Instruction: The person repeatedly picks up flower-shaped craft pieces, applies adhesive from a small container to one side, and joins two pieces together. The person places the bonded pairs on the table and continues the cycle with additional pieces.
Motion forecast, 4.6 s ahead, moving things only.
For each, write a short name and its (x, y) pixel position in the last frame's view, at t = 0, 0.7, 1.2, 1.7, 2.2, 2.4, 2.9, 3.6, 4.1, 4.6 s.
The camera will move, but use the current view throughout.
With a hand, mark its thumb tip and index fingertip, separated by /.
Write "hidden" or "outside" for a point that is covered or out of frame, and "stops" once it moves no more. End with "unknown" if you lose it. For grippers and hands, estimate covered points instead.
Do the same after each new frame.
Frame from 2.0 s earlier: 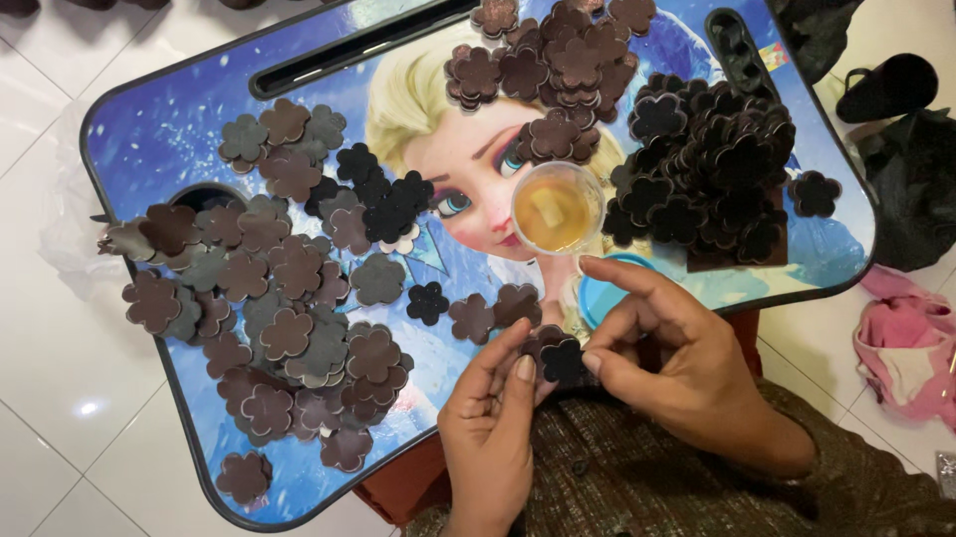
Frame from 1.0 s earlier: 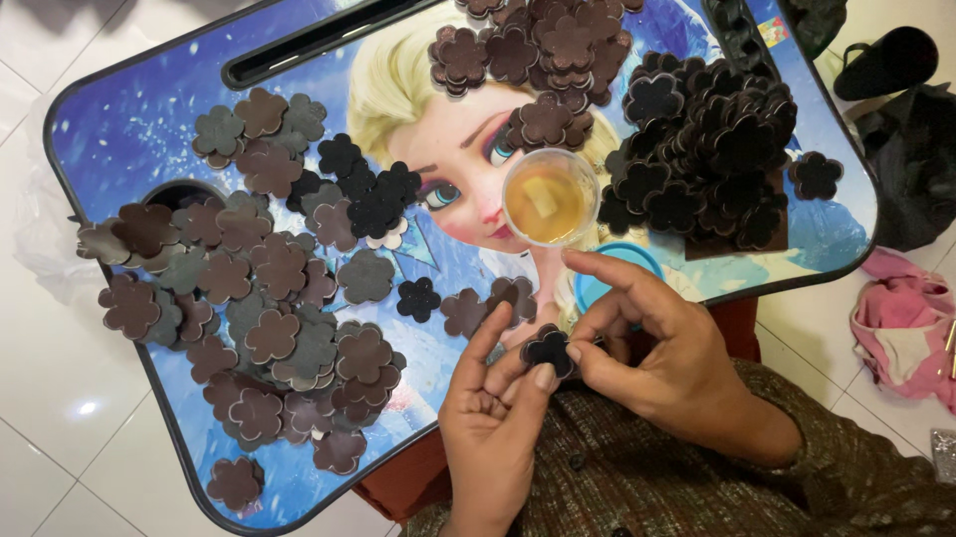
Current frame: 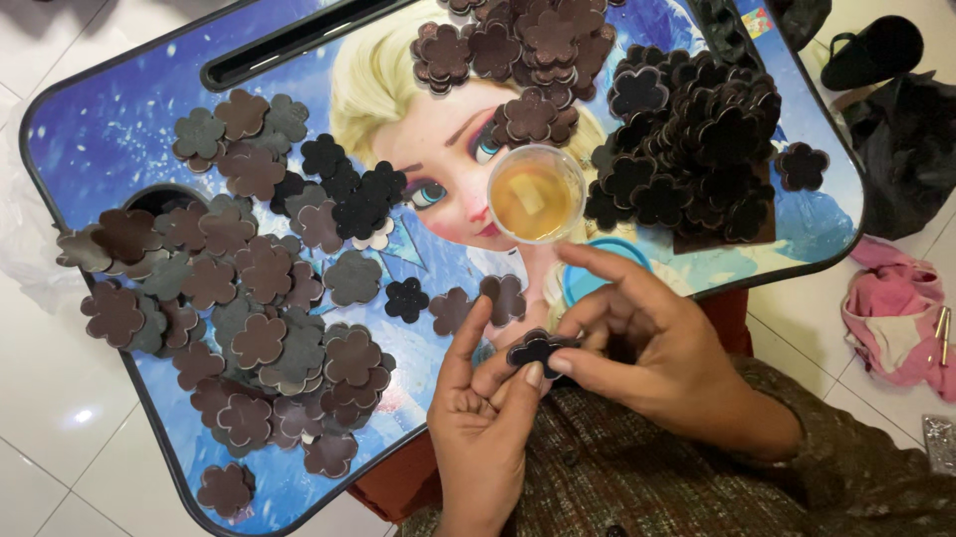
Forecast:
black and brown flower pair: (536, 352) (543, 364) (558, 364) (602, 381) (657, 292) (686, 235) hidden hidden hidden hidden
small clump of black-and-white flower cutouts: (367, 206) (367, 206) (367, 206) (367, 206) (367, 206) (367, 206) (367, 206) (363, 197) (418, 236) (422, 256)
left hand: (533, 371)/(482, 307) (509, 368)/(476, 311) (554, 383)/(497, 313) (580, 402)/(522, 325) (570, 388)/(522, 312) (406, 353)/(373, 316) (403, 301)/(370, 271) (328, 255)/(308, 225) (393, 257)/(376, 232) (373, 309)/(358, 276)
right hand: (563, 362)/(560, 251) (566, 361)/(557, 255) (569, 368)/(557, 265) (605, 404)/(598, 280) (653, 296)/(708, 197) (697, 238)/(779, 142) (578, 279)/(581, 207) (555, 310)/(555, 187) (510, 289)/(516, 181) (509, 298)/(527, 193)

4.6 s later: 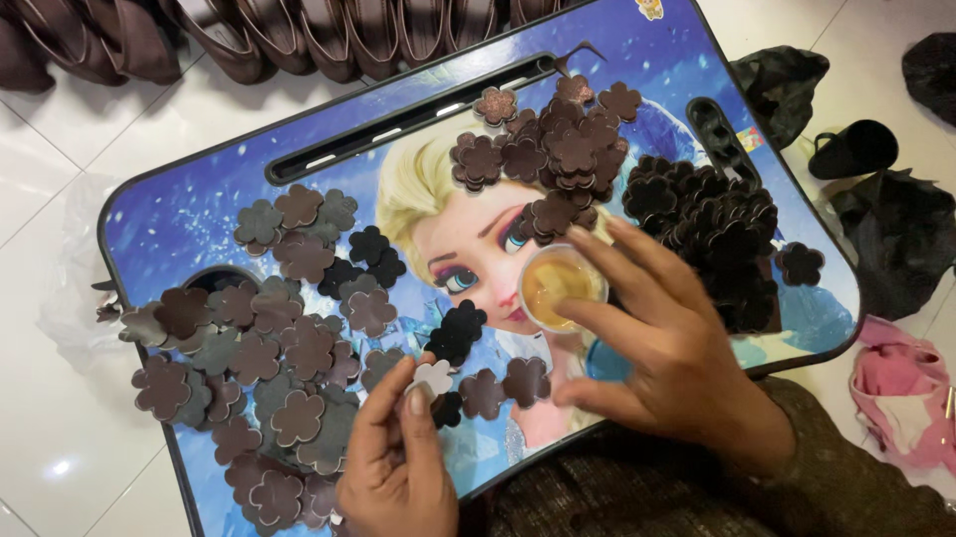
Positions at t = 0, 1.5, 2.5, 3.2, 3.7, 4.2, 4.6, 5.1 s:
black flower cutout with white back: (433, 379) (544, 426) (577, 448) (566, 444) (577, 467) (588, 462) (577, 460) (577, 459)
brown flower cutout: hidden hidden hidden (327, 485) (475, 488) (566, 445) (571, 450) (574, 455)
left hand: (419, 396)/(404, 364) (518, 440)/(460, 373) (390, 460)/(371, 441) (318, 501)/(300, 501) (446, 469)/(443, 438) (538, 445)/(513, 398) (543, 446)/(513, 394) (543, 449)/(502, 388)
right hand: (551, 398)/(565, 302) (591, 459)/(548, 442) (611, 447)/(623, 372) (599, 447)/(606, 367) (612, 466)/(612, 373) (619, 463)/(602, 365) (606, 460)/(595, 360) (607, 460)/(585, 359)

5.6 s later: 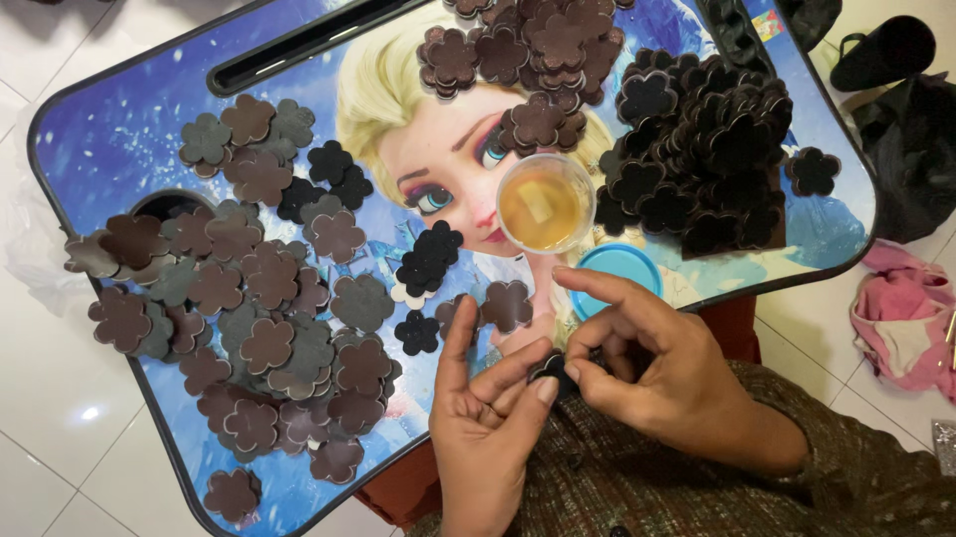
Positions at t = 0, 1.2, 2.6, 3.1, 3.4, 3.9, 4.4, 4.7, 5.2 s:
black flower cutout with white back: (548, 368) (548, 370) (578, 389) (578, 366) (570, 361) (587, 367) (575, 367) stops
brown flower cutout: (548, 368) (548, 371) (578, 390) (577, 367) (570, 361) (587, 367) (575, 368) stops
left hand: (543, 385)/(468, 311) (534, 381)/(466, 315) (582, 400)/(513, 325) (592, 388)/(501, 300) (580, 383)/(487, 301) (559, 378)/(484, 301) (547, 370)/(467, 300) (555, 372)/(472, 299) (561, 377)/(469, 298)
right hand: (580, 375)/(564, 273) (575, 377)/(563, 267) (604, 394)/(580, 275) (627, 368)/(629, 229) (637, 346)/(625, 230) (614, 363)/(608, 240) (624, 355)/(621, 229) (602, 364)/(599, 243) (602, 364)/(599, 246)

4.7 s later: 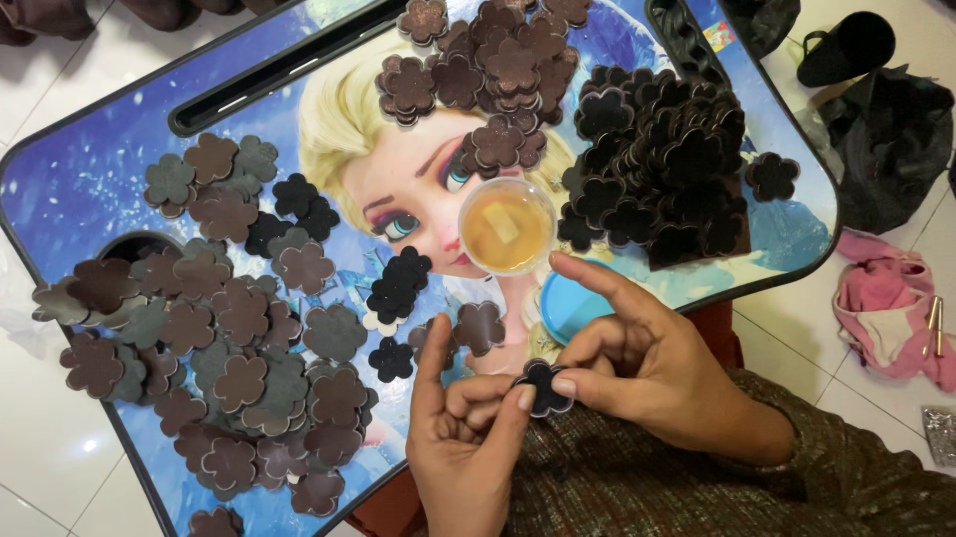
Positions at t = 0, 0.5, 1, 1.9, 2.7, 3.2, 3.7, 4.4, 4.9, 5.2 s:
black flower cutout with white back: (544, 388) (544, 387) (551, 391) (714, 207) hidden hidden hidden hidden hidden hidden
brown flower cutout: (544, 389) (544, 389) (550, 392) (714, 207) hidden hidden hidden hidden hidden hidden
black flower cutout with white back: hidden hidden hidden hidden hidden hidden (342, 302) (403, 365) (484, 379) (482, 382)
small clump of black-and-white flower cutouts: (397, 288) (397, 288) (397, 288) (397, 288) (397, 288) (402, 281) (379, 314) stops
left hand: (525, 396)/(440, 325) (531, 401)/(437, 325) (542, 400)/(459, 331) (285, 431)/(214, 420) (311, 419)/(282, 399) (386, 312)/(344, 282) (346, 327)/(323, 294) (396, 376)/(332, 332) (452, 394)/(387, 327) (450, 391)/(380, 330)
right hand: (566, 387)/(560, 265) (566, 387)/(560, 267) (585, 396)/(572, 274) (707, 208)/(850, 93) (709, 214)/(726, 188) (490, 324)/(498, 237) (470, 323)/(489, 225) (530, 460)/(515, 369) (518, 402)/(479, 390) (528, 395)/(480, 380)

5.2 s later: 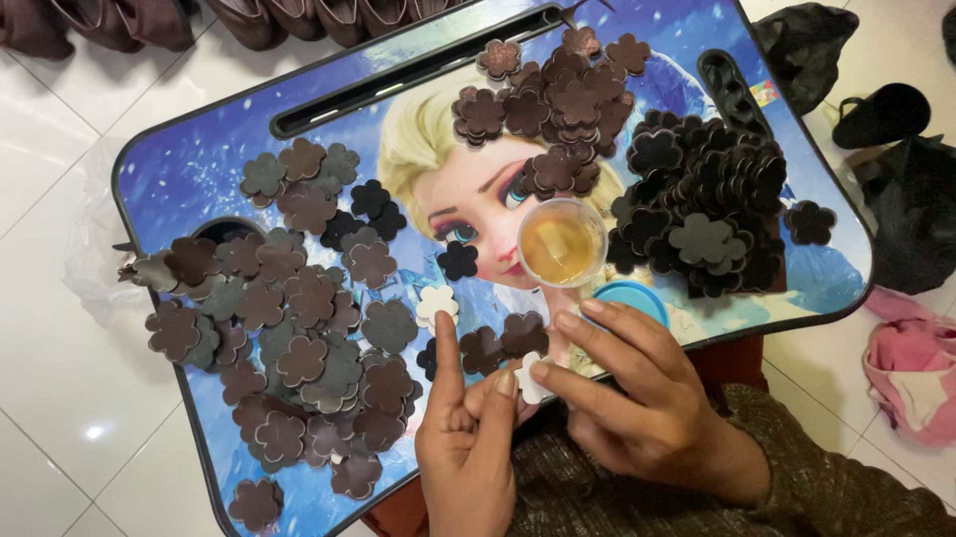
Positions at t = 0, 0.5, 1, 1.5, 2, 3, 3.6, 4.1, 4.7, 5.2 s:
black flower cutout with white back: (532, 377) (539, 389) (544, 431) (560, 384) (541, 400) (578, 375) (575, 385) (574, 406) (567, 426) (572, 432)
brown flower cutout: hidden hidden hidden hidden hidden (480, 383) (460, 422) (538, 421) (556, 420) (558, 423)
brown flower cutout with grey back: hidden hidden hidden hidden hidden (482, 337) (440, 338) stops
left hand: (504, 381)/(441, 322) (509, 388)/(451, 324) (516, 416)/(506, 362) (356, 438)/(325, 431) (324, 460)/(304, 463) (465, 394)/(459, 380) (450, 426)/(414, 364) (502, 410)/(492, 356) (516, 403)/(505, 344) (523, 403)/(505, 344)
right hand: (579, 389)/(543, 365) (607, 372)/(597, 346) (574, 430)/(574, 339) (591, 390)/(621, 284) (573, 406)/(595, 300) (611, 380)/(644, 261) (605, 392)/(632, 274) (600, 404)/(603, 277) (593, 428)/(561, 291) (594, 437)/(572, 293)

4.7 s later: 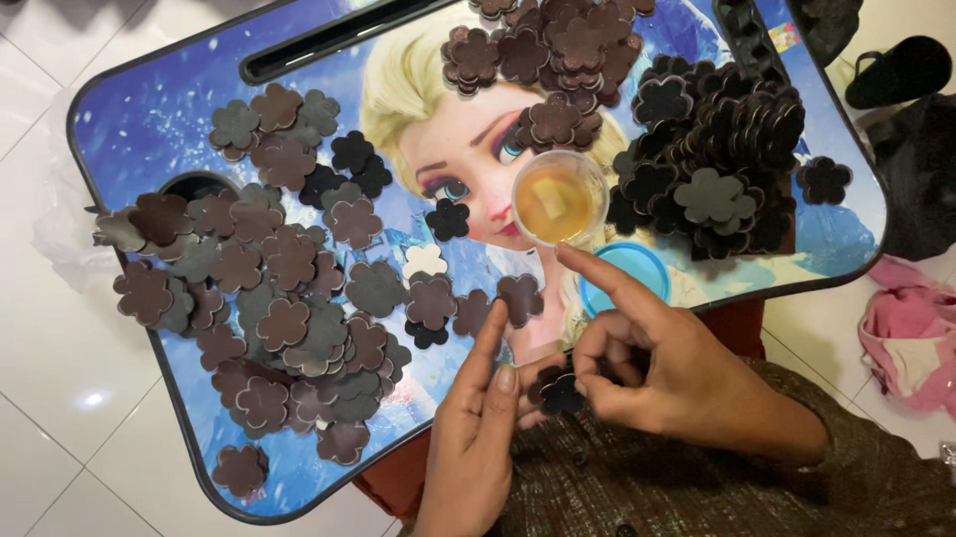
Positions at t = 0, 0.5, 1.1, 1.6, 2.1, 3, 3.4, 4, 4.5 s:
black flower cutout with white back: (562, 392) (567, 398) (560, 399) (558, 401) (553, 394) (556, 375) stops
left hand: (508, 368)/(498, 308) (515, 368)/(497, 307) (523, 379)/(501, 313) (546, 393)/(492, 310) (538, 405)/(470, 315) (548, 393)/(453, 316) (546, 389)/(456, 312) stops
right hand: (589, 394)/(559, 250) (590, 403)/(570, 252) (582, 402)/(561, 252) (579, 396)/(554, 252) (591, 393)/(602, 238) (580, 378)/(587, 247) (579, 376)/(584, 246) (579, 389)/(591, 240) (591, 371)/(601, 238)

